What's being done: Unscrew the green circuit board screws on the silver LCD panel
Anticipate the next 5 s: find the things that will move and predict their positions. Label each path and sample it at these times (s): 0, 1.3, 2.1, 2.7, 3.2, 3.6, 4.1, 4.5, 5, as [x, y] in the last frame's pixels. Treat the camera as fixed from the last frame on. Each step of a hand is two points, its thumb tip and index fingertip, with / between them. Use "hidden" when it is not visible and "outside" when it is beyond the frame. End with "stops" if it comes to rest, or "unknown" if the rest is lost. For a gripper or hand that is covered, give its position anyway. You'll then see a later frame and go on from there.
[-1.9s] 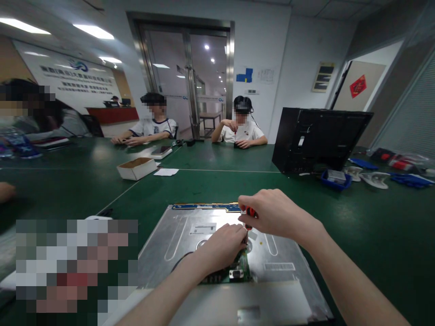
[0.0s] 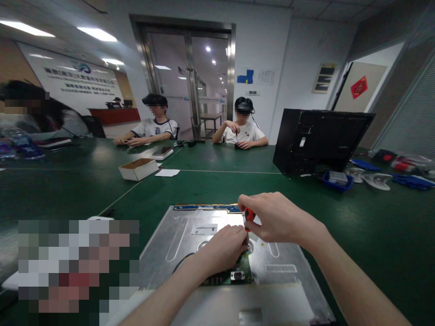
right hand: [248, 223]/[245, 216] [249, 221]/[247, 216] [251, 221]/[246, 215] [252, 221]/[247, 214] [251, 218]/[249, 212] [254, 215]/[251, 207] [250, 220]/[249, 212] stops

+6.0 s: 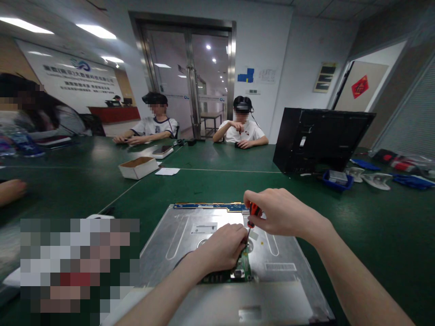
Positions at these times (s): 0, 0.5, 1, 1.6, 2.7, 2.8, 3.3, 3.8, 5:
orange and black screwdriver: [253, 216] [252, 217] [250, 218] [251, 218] [253, 215] [254, 214] [253, 215] [260, 210] [265, 207]
left hand: [241, 246]/[242, 247] [241, 245]/[242, 248] [242, 247]/[243, 247] [244, 244]/[244, 247] [243, 246]/[243, 247] [243, 246]/[243, 247] [241, 249]/[242, 247] [219, 220]/[223, 220] [244, 284]/[251, 285]
right hand: [252, 219]/[250, 211] [251, 221]/[248, 213] [249, 219]/[245, 217] [254, 221]/[247, 218] [251, 215]/[249, 210] [252, 214]/[250, 209] [251, 214]/[250, 210] [259, 207]/[259, 203] [265, 206]/[263, 200]

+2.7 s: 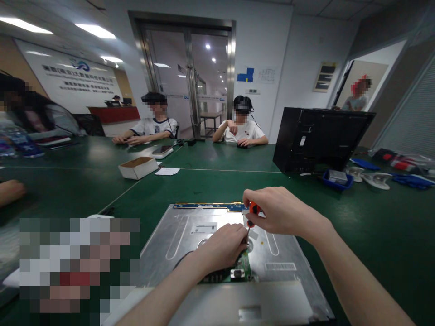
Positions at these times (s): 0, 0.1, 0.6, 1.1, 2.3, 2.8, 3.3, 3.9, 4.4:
orange and black screwdriver: [253, 215] [254, 214] [253, 215] [259, 210] [264, 207] [264, 208] [269, 217] [271, 245] [266, 243]
left hand: [243, 246]/[243, 246] [242, 246]/[243, 246] [241, 248]/[242, 247] [218, 220]/[223, 220] [244, 284]/[251, 284] [245, 277]/[250, 283] [246, 282]/[251, 284] [248, 277]/[252, 280] [245, 277]/[252, 280]
right hand: [250, 214]/[248, 210] [252, 213]/[250, 209] [251, 214]/[249, 209] [259, 207]/[258, 203] [265, 205]/[263, 200] [263, 207]/[261, 202] [266, 216]/[263, 205] [272, 248]/[263, 239] [267, 244]/[258, 235]

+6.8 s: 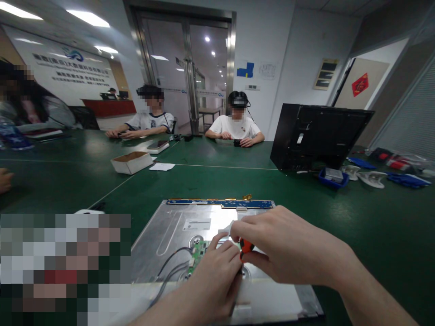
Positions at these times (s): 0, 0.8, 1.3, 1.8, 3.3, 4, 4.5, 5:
orange and black screwdriver: [246, 249] [246, 249] [249, 251] [250, 251] [251, 257] [253, 252] stops
right hand: [244, 254]/[242, 251] [248, 254]/[248, 252] [246, 254]/[250, 256] [248, 258]/[253, 257] [250, 264]/[250, 256] [252, 256]/[250, 251] [250, 255]/[249, 249] [250, 256]/[251, 252]

